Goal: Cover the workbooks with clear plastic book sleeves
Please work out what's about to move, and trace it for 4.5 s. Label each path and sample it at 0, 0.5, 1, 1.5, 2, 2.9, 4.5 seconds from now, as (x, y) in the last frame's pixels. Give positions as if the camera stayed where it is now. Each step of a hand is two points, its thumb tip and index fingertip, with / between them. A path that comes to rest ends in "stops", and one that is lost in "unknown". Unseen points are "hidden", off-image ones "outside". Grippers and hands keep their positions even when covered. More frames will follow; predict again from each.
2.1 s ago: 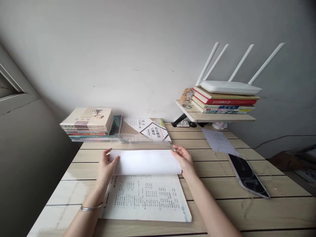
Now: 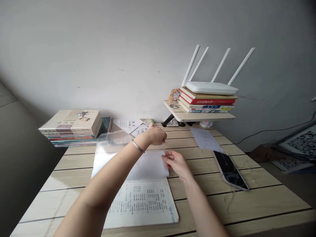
left hand: (162, 141)/(161, 144) (165, 144)/(163, 144) (163, 143)/(163, 146) (163, 145)/(163, 146) (164, 147)/(163, 148) (161, 144)/(161, 146) (99, 161)/(101, 167)
right hand: (160, 155)/(165, 156) (160, 155)/(164, 154) (161, 156)/(161, 159) (160, 156)/(160, 161) (159, 155)/(162, 161) (158, 157)/(159, 162) (159, 151)/(161, 157)

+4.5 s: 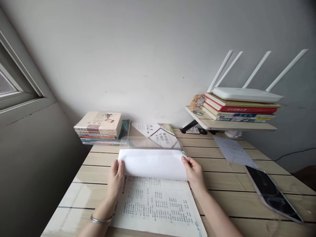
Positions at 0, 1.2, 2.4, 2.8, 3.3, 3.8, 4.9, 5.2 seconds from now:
clear plastic book sleeve: (151, 144) (151, 152) (152, 150) (153, 143) stops
right hand: (182, 157)/(183, 164) (179, 161)/(184, 169) (181, 160)/(183, 161) (183, 158)/(187, 166) (182, 159)/(184, 165) (185, 158)/(186, 163) (140, 135)/(140, 139) (135, 138)/(140, 140)

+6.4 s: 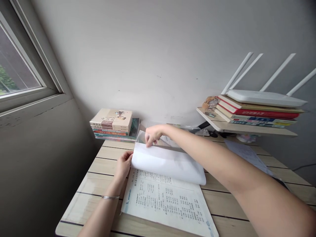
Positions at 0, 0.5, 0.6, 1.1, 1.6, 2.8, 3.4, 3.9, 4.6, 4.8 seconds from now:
tan and white workbook: (167, 188) (167, 186) (167, 185) (166, 184) (167, 185) (172, 187) (169, 185) (169, 183) (166, 180) (166, 179)
clear plastic book sleeve: (164, 142) (165, 140) (165, 139) (166, 137) (166, 138) (170, 141) (166, 138) (165, 137) stops
left hand: (135, 154)/(135, 155) (135, 155)/(134, 157) (135, 155)/(134, 156) (133, 156)/(134, 157) (132, 159)/(134, 160) (176, 143)/(181, 143) (183, 150)/(181, 152) (185, 152)/(182, 152) (180, 147)/(178, 147) (179, 146)/(178, 147)
right hand: (148, 151)/(149, 147) (148, 147)/(151, 144) (147, 146)/(150, 142) (148, 143)/(151, 140) (161, 143)/(161, 143) (193, 163)/(190, 157) (208, 168)/(203, 167) (199, 162)/(196, 163) (196, 157)/(192, 160) (196, 157)/(193, 160)

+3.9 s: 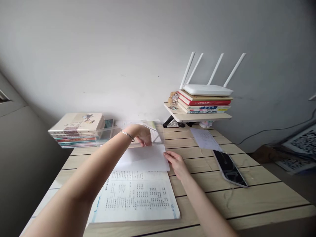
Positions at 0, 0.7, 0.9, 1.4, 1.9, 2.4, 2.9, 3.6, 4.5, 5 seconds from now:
tan and white workbook: (138, 180) (137, 178) (136, 177) (137, 179) (136, 174) (136, 174) (136, 172) (139, 170) (137, 170) (134, 170)
clear plastic book sleeve: (133, 136) (133, 136) (134, 135) (134, 137) (135, 136) (137, 137) (136, 136) (138, 130) (135, 133) (132, 134)
left hand: (150, 148)/(149, 148) (148, 143)/(148, 144) (147, 143)/(148, 144) (150, 145)/(148, 145) (148, 137)/(147, 137) (151, 132)/(149, 132) (149, 128)/(149, 130) (147, 120)/(149, 122) (111, 151)/(111, 148) (110, 152)/(108, 147)
right hand: (163, 154)/(163, 155) (162, 150)/(161, 153) (162, 150)/(161, 153) (162, 148)/(161, 150) (163, 148)/(162, 151) (165, 149)/(164, 152) (164, 153)/(161, 153) (163, 149)/(161, 145) (127, 127)/(124, 126) (118, 131)/(119, 129)

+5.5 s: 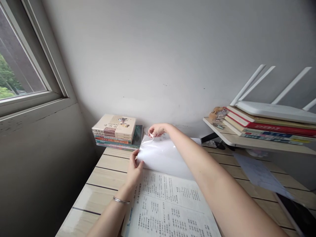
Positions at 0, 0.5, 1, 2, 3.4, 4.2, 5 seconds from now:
tan and white workbook: (165, 188) (169, 188) (169, 188) (171, 190) (173, 211) (170, 208) (169, 221)
clear plastic book sleeve: (165, 145) (169, 144) (170, 142) (173, 144) (173, 211) (170, 208) (169, 221)
left hand: (143, 161)/(138, 150) (143, 162)/(138, 151) (143, 158)/(140, 154) (143, 154)/(139, 154) (127, 190)/(131, 193) (141, 221)/(143, 195) (133, 197)/(132, 175)
right hand: (151, 140)/(150, 138) (151, 137)/(151, 137) (152, 133)/(151, 133) (153, 136)/(154, 127) (217, 214)/(216, 222) (182, 196)/(180, 179) (180, 195)/(183, 187)

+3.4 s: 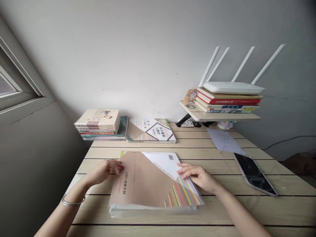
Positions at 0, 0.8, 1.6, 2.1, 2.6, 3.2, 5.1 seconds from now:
tan and white workbook: (153, 180) (153, 180) (152, 190) (160, 162) (158, 152) (158, 154) (153, 153)
clear plastic book sleeve: (153, 180) (153, 180) (152, 190) (160, 162) (158, 152) (158, 154) (153, 153)
left hand: (113, 172)/(116, 173) (128, 194)/(129, 175) (121, 178)/(119, 161) (132, 160)/(126, 158) (136, 163)/(129, 152) (138, 165)/(138, 157) (141, 175)/(145, 162)
right hand: (185, 175)/(185, 180) (162, 169)/(161, 157) (160, 169)/(163, 162) (161, 141)/(163, 138) (137, 184)/(137, 163) (176, 180)/(179, 160) (176, 175)/(166, 167)

